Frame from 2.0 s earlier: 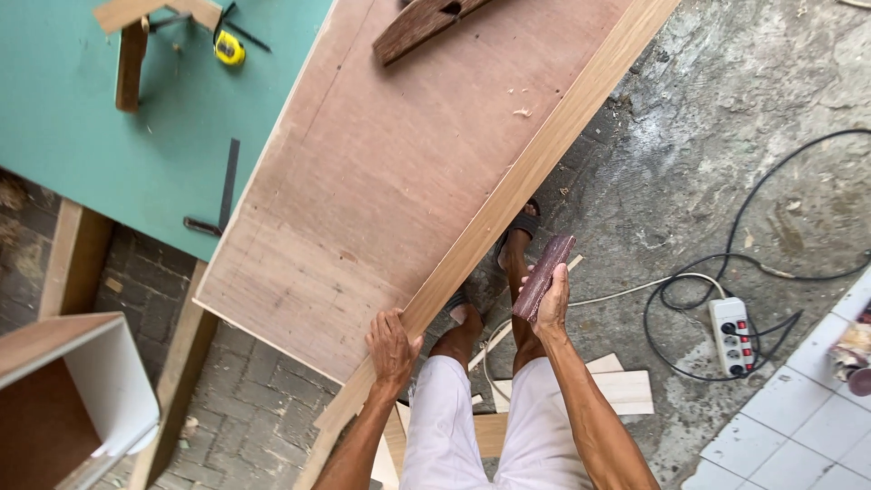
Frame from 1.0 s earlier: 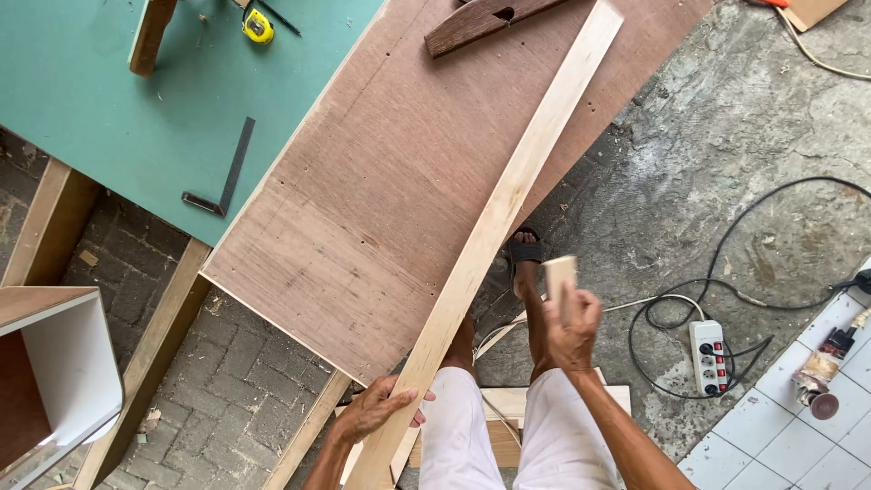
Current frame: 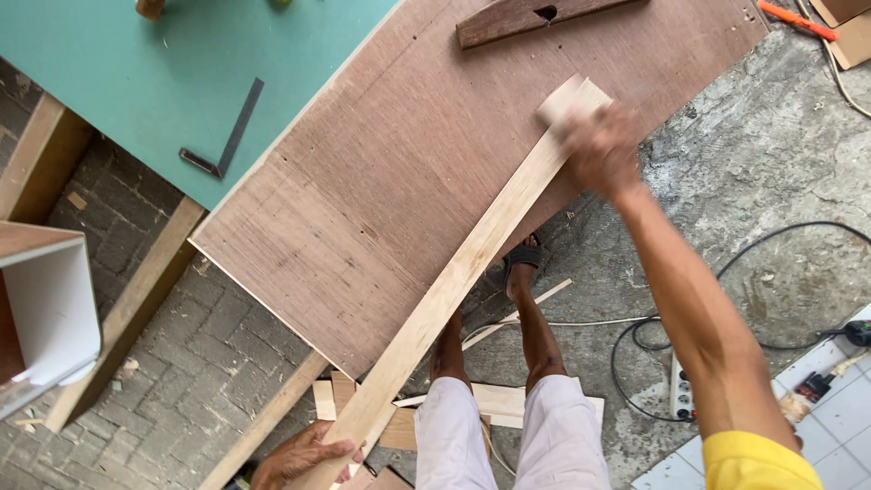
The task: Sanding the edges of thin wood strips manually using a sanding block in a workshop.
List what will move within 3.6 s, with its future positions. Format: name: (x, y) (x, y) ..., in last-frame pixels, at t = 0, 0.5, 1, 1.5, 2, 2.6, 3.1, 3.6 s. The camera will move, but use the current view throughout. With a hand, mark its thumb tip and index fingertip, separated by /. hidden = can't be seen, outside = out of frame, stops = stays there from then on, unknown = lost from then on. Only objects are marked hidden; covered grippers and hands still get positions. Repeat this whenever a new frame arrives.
sanding block: (572, 114) (569, 144) (542, 184) (505, 298) outside hidden outside outside
long thin wood strip: (456, 283) (452, 287) (461, 286) (474, 310) (504, 322) (427, 256) (392, 217) (317, 202)
left hand: (352, 443)/(352, 438) (354, 437)/(360, 444) (362, 437)/(368, 436) outside outside (258, 461)/(407, 479) (211, 381)/(343, 388) (37, 333)/(112, 196)
right hand: (575, 131)/(561, 104) (563, 171)/(564, 140) (539, 192)/(550, 180) (506, 328)/(517, 305) outside unknown

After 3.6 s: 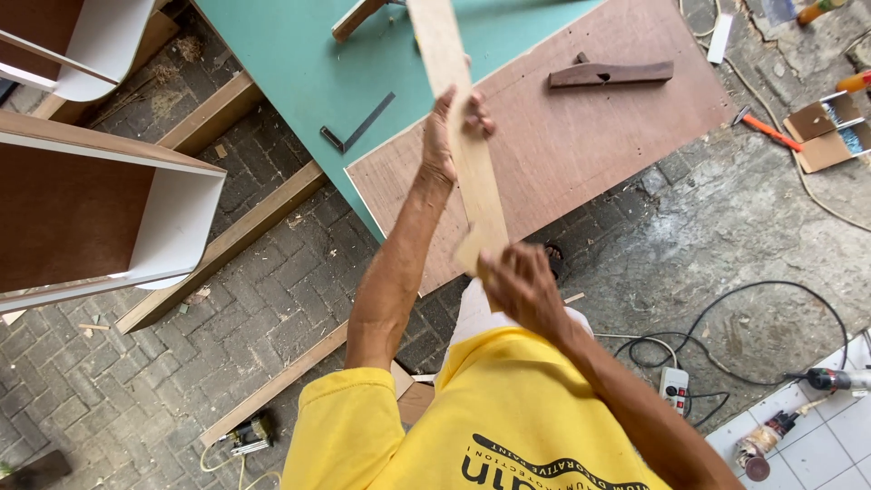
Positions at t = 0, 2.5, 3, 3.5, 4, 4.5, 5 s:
sanding block: (483, 259) (748, 5) outside outside outside outside outside
long thin wood strip: (465, 136) (435, 67) stops
long thin wood strip with dark grain: outside outside outside outside outside (517, 138) (500, 204)
right hand: (485, 276)/(482, 258) outside outside outside outside (835, 40)/(814, 44) (844, 57)/(824, 48)

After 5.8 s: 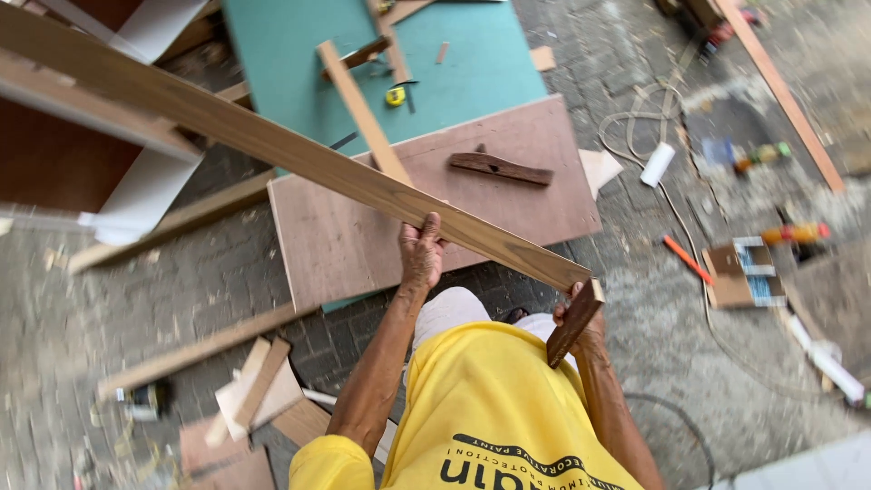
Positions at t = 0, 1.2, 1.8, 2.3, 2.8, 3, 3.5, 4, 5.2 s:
sanding block: (574, 323) (375, 385) (314, 310) (232, 370) (127, 312) (77, 366) (51, 291) outside (164, 294)
long thin wood strip with dark grain: (293, 152) (466, 233) (342, 191) (248, 222) (168, 225) (144, 165) (113, 191) (120, 175) (186, 265)
left hand: (435, 211)/(426, 204) (368, 282)/(368, 277) (301, 232)/(311, 221) (196, 284)/(201, 235) (109, 300)/(125, 244) (41, 224)/(35, 166) (48, 289)/(59, 230) (52, 280)/(48, 229) (88, 337)/(99, 295)
right hand: (576, 286)/(576, 288) (385, 371)/(397, 365) (317, 303)/(343, 281) (234, 370)/(256, 343) (101, 303)/(151, 263) (71, 368)/(104, 330) (30, 270)/(77, 238) outside/(17, 228) (159, 302)/(177, 288)

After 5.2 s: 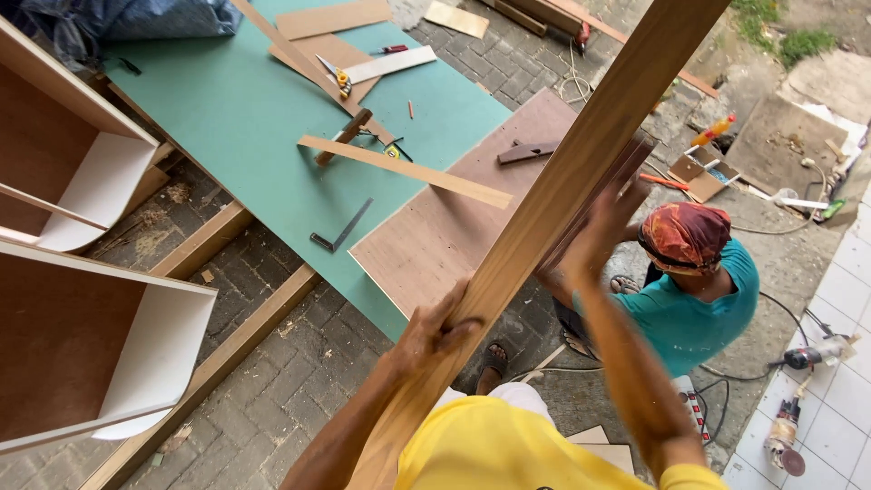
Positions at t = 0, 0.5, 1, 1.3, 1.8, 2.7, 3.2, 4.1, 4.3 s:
sanding block: (599, 201) (562, 222) (712, 156) (645, 207) (688, 176) (518, 332) (555, 308) (557, 232) (501, 334)
long thin wood strip with dark grain: (551, 204) (534, 191) (549, 278) (526, 292) (532, 299) (467, 161) (453, 154) (540, 161) (503, 148)
left hand: (481, 330)/(476, 279) (495, 260)/(493, 214) (528, 314)/(528, 260) (519, 326)/(517, 269) (526, 329)/(522, 276) (488, 194)/(468, 154) (458, 185)/(455, 168) (513, 262)/(504, 233) (493, 211)/(485, 186)
right hand: (610, 202)/(625, 178) (567, 220)/(575, 184) (726, 148)/(732, 127) (654, 209)/(682, 188) (704, 164)/(714, 147) (509, 343)/(514, 304) (562, 297)/(541, 270) (553, 231)/(569, 198) (500, 321)/(516, 295)

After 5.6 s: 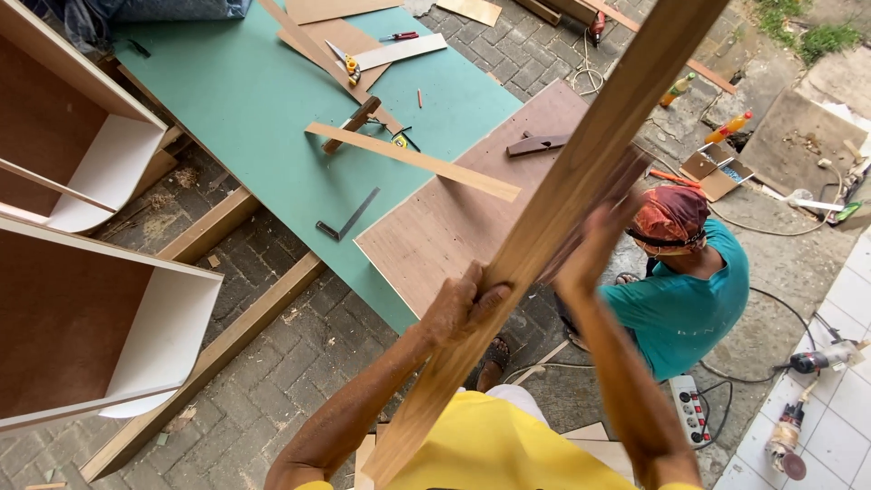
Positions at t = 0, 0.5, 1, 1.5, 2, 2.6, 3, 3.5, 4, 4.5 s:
sanding block: (596, 215) (634, 207) (542, 252) (525, 304) (559, 298) (594, 270) (629, 266) (492, 342) (443, 342) (414, 340)
long thin wood strip with dark grain: (572, 191) (592, 208) (541, 179) (539, 219) (521, 290) (505, 309) (504, 340) (476, 305) (431, 266) (392, 290)
left hand: (511, 293)/(498, 287) (477, 334)/(468, 325) (534, 184)/(521, 181) (511, 272)/(492, 270) (491, 341)/(475, 335) (547, 275)/(527, 271) (551, 306)/(528, 299) (507, 262)/(499, 260) (436, 199)/(468, 183) (400, 247)/(414, 225)
right hand: (603, 207)/(643, 190) (652, 190)/(674, 160) (551, 261)/(568, 224) (530, 297)/(549, 262) (583, 271)/(608, 241) (610, 271)/(622, 226) (637, 267)/(668, 253) (491, 341)/(496, 313) (439, 350)/(442, 304) (408, 353)/(411, 312)

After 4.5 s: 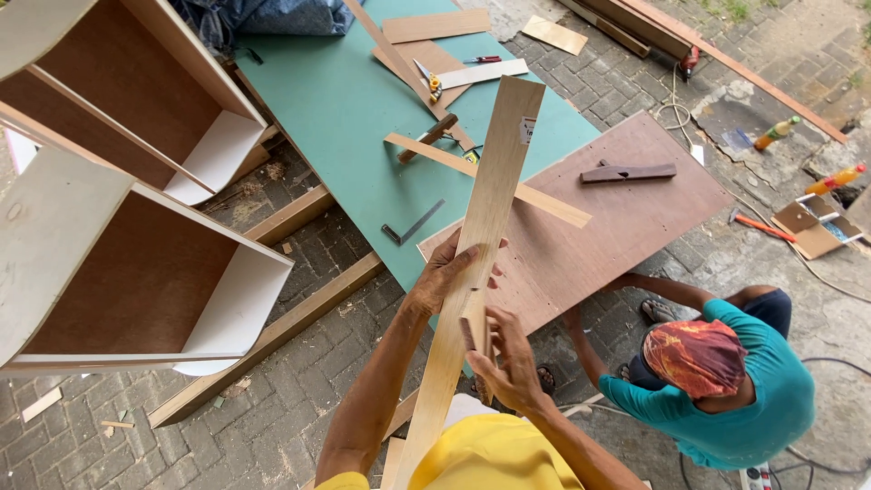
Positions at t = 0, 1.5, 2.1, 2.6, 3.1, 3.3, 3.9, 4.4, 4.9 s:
sanding block: (476, 340) (548, 260) (594, 239) (606, 222) (678, 163) (493, 360) (584, 266) (522, 299) (495, 401)
long thin wood strip with dark grain: (463, 289) (488, 353) (498, 352) (517, 356) (559, 311) (534, 288) (513, 235) (508, 224) (417, 240)
left hand: (477, 249)/(491, 231) (547, 307)/(559, 300) (549, 317)/(563, 284) (555, 323)/(571, 289) (490, 420)/(503, 418) (497, 398)/(512, 391) (493, 245)/(518, 237) (504, 232)/(507, 232) (423, 271)/(430, 280)
right hand: (470, 351)/(477, 314) (527, 285)/(537, 253) (572, 268)/(590, 218) (575, 236)/(621, 193) (660, 168)/(676, 153) (500, 374)/(486, 353) (583, 262)/(593, 225) (526, 281)/(527, 266) (477, 370)/(464, 367)

